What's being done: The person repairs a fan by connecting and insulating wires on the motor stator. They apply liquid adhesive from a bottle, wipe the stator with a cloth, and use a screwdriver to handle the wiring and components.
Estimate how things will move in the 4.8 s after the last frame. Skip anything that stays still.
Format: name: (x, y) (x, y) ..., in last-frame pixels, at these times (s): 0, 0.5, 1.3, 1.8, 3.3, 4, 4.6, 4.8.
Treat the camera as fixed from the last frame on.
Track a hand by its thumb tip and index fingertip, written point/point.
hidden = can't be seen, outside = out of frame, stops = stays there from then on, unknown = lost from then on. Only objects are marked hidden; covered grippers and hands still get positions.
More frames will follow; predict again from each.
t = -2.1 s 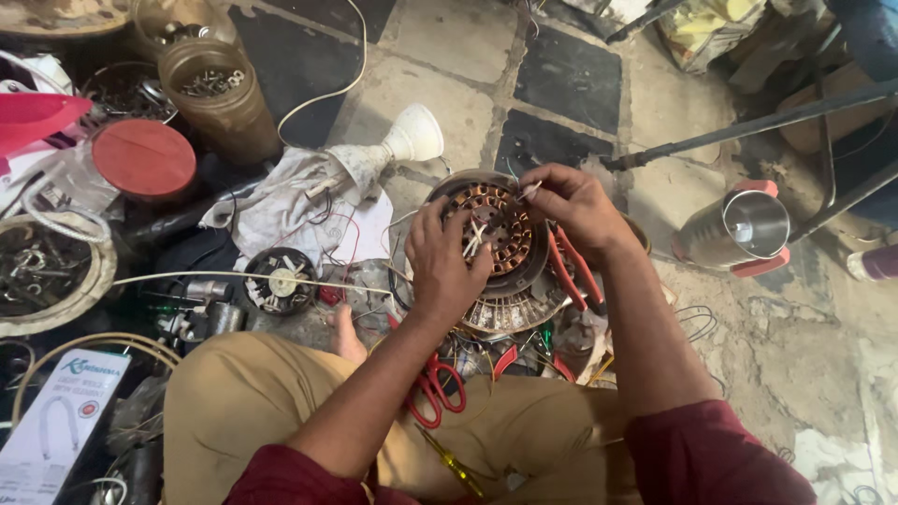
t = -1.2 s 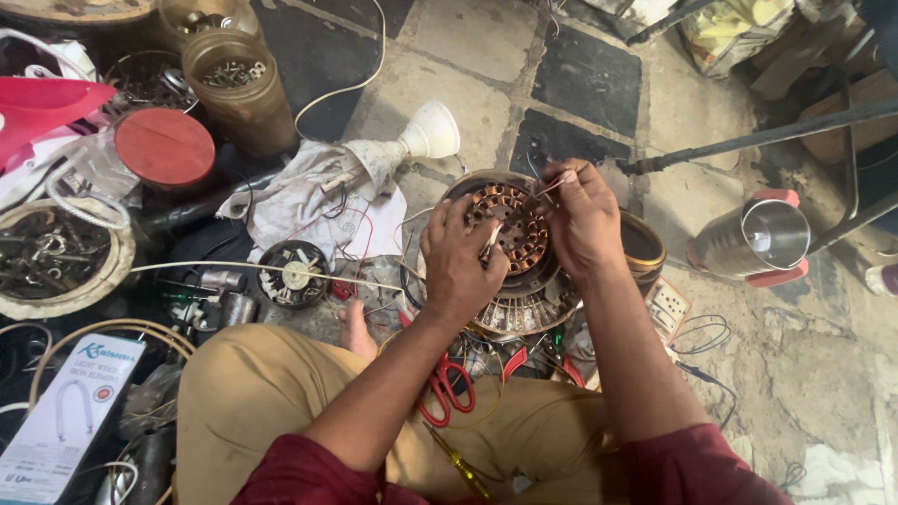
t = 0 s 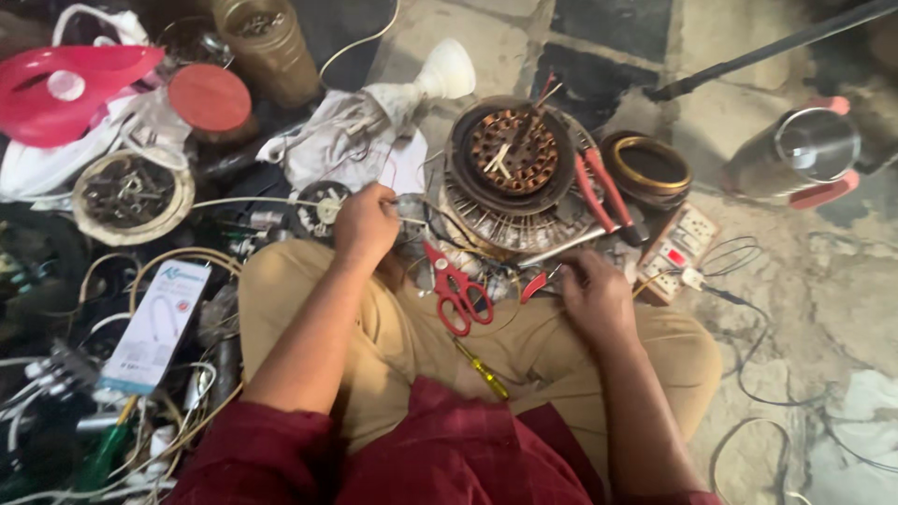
test probe with yellow wire: hidden hidden (328, 159) (356, 150) (394, 110) (473, 130) (461, 41) (488, 48)
test probe with black wire: hidden hidden hidden hidden (425, 127) (508, 142) (597, 108) (591, 106)
red scissors: (457, 292) (457, 292) (457, 292) (422, 245) (457, 278) stops
left hand: (387, 201)/(391, 194) (416, 232)/(424, 228) (345, 182)/(361, 188) (357, 168)/(370, 181) (412, 150)/(418, 156) (483, 173)/(473, 156) (440, 61)/(439, 52) (461, 66)/(462, 55)
right hand: (566, 270)/(566, 259) (512, 275)/(527, 249) (430, 227)/(434, 213) (429, 221)/(438, 219) (679, 284)/(699, 268) (601, 227)/(596, 202) (605, 135)/(594, 135) (596, 139)/(594, 131)

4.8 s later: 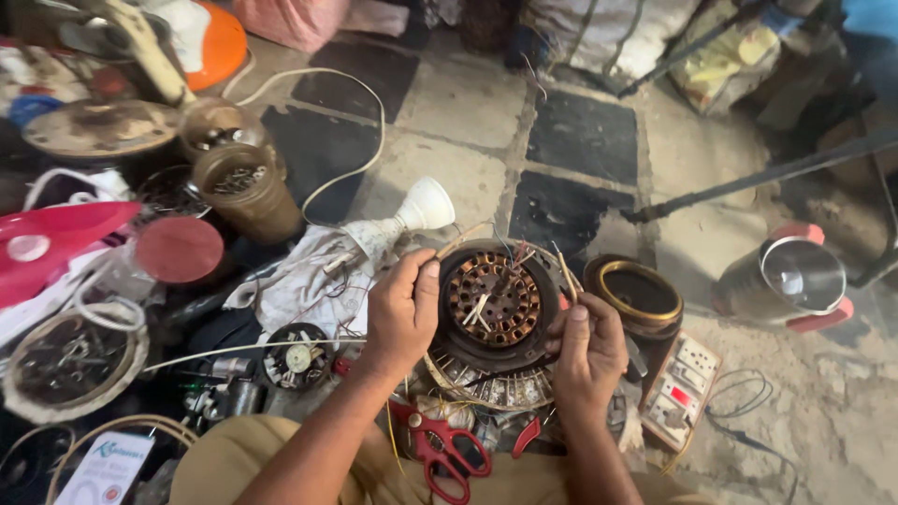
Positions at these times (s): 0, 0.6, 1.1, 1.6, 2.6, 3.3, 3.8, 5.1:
test probe with yellow wire: (456, 243) (459, 241) (454, 239) (437, 283) (431, 290) (504, 254) (501, 248) (475, 236)
test probe with black wire: (567, 276) (559, 280) (569, 282) (552, 290) (559, 282) (565, 283) (569, 283) (548, 273)
left hand: (431, 263)/(431, 250) (436, 268)/(436, 255) (434, 267)/(433, 254) (419, 289)/(419, 278) (417, 298)/(410, 301) (482, 281)/(482, 259) (477, 277)/(477, 257) (453, 267)/(451, 245)
right hand: (578, 310)/(574, 300) (570, 314)/(567, 301) (576, 320)/(572, 310) (566, 321)/(565, 314) (569, 317)/(567, 307) (572, 316)/(568, 307) (576, 318)/(575, 309) (548, 309)/(558, 283)

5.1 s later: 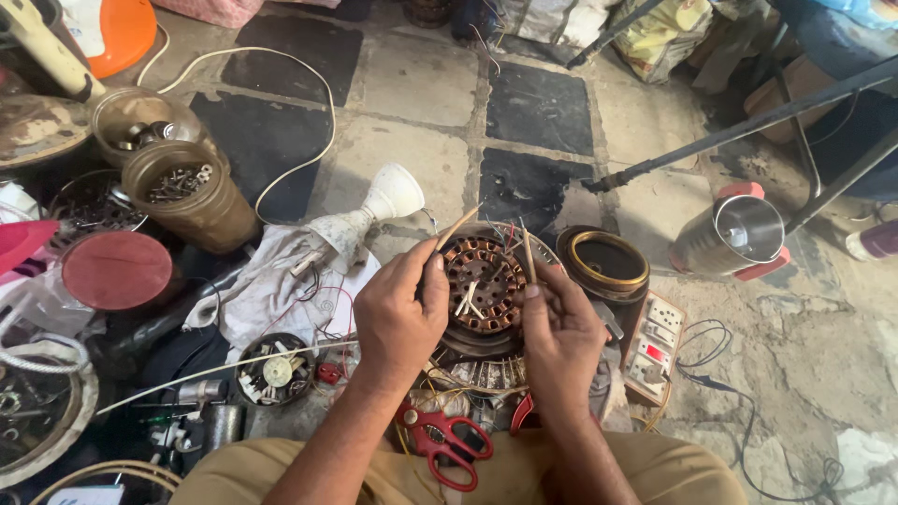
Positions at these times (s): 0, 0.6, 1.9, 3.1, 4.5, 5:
test probe with yellow wire: (456, 226) (451, 227) (293, 305) hidden hidden hidden
test probe with black wire: (529, 257) (517, 253) (307, 305) hidden hidden hidden
left hand: (436, 260)/(432, 238) (433, 264)/(429, 243) (308, 330)/(303, 327) (397, 379)/(401, 372) unknown
right hand: (532, 293)/(539, 266) (519, 288)/(522, 262) (633, 366)/(644, 331) (555, 389)/(553, 373) (892, 442)/outside outside/(521, 485)

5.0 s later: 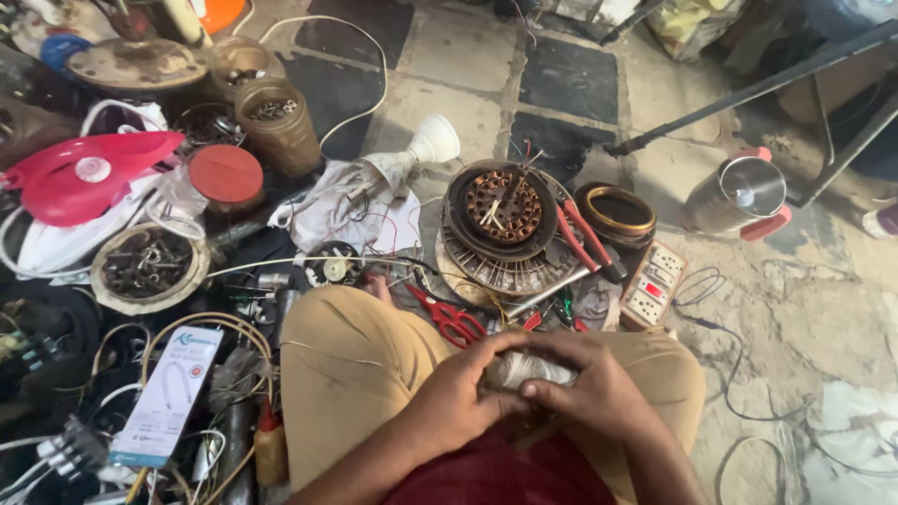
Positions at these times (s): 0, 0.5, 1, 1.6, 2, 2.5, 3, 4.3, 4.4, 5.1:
spool of white thread: (528, 372) (495, 392) (484, 362) stops
brown bottle with blue label: hidden hidden hidden hidden hidden hidden hidden hidden (12, 502) outside
left hand: (519, 393)/(520, 347) (288, 321)/(286, 313) (353, 296)/(354, 289) (433, 344)/(439, 329) (411, 354)/(413, 351) (345, 353)/(337, 348) (234, 364)/(219, 349) outside outside (23, 462)/outside
right hand: (527, 390)/(524, 341) (488, 397)/(493, 360) (521, 334)/(510, 327) (462, 352)/(459, 342) (473, 322)/(461, 286) (449, 284)/(431, 256) (360, 321)/(328, 293) (322, 323)/(314, 315) (322, 321)/(313, 315) (323, 339)/(304, 331)

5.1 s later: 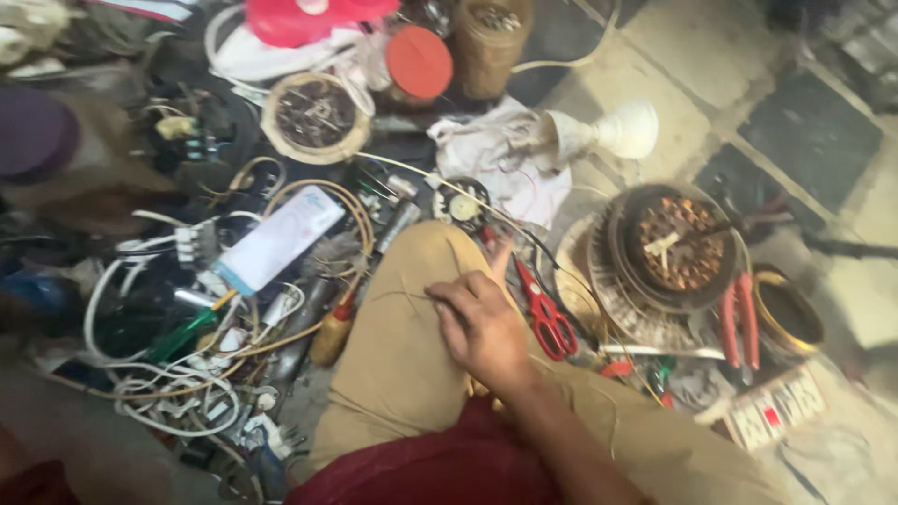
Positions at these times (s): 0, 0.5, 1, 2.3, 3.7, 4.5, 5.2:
brown bottle with blue label: (35, 292) (468, 238) (644, 244) (671, 384) (612, 341) (634, 312) (625, 286)
stained translucent plastic wrap: hidden (530, 246) (695, 288) (701, 418) (625, 358) (746, 344) (726, 350)
left hand: (140, 239)/(104, 206) (431, 253)/(442, 205) (395, 191)/(394, 192) (578, 393)/(615, 357) (565, 367)/(579, 350) (613, 354)/(656, 301) (614, 324)/(641, 267)
right hand: (439, 309)/(430, 292) (524, 273)/(534, 234) (692, 303)/(690, 287) (700, 423)/(716, 412) (653, 354)/(658, 352) (714, 367)/(762, 368) (721, 374)/(755, 359)

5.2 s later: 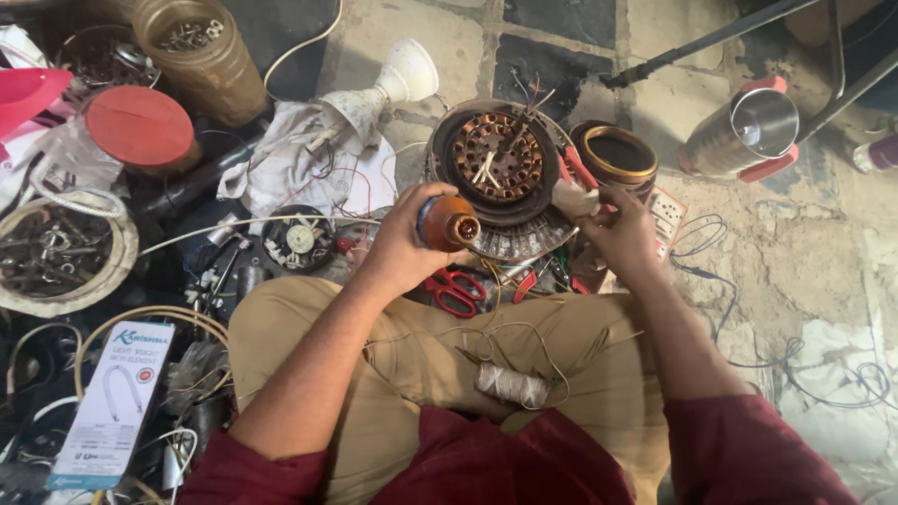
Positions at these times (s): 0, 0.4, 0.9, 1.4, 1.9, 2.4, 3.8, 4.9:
brown bottle with blue label: (446, 223) (442, 210) (437, 207) (427, 215) (383, 180) (374, 195) (386, 179) (386, 179)
stained translucent plastic wrap: (574, 199) (569, 209) (577, 210) (577, 210) (577, 210) (577, 210) (506, 250) (478, 122)
green-handled screwdriver: hidden hidden hidden hidden hidden (612, 218) (555, 238) (556, 231)
left hand: (468, 254)/(454, 191) (466, 242)/(447, 182) (465, 235)/(440, 180) (458, 229)/(427, 176) (433, 206)/(389, 173) (397, 211)/(363, 187) (490, 254)/(495, 257) (470, 166)/(473, 138)
right hand: (581, 222)/(596, 191) (583, 222)/(584, 195) (530, 378)/(518, 377) (492, 430)/(495, 430) (484, 443)/(482, 432) (603, 214)/(600, 237) (535, 251)/(535, 249) (538, 241)/(529, 236)

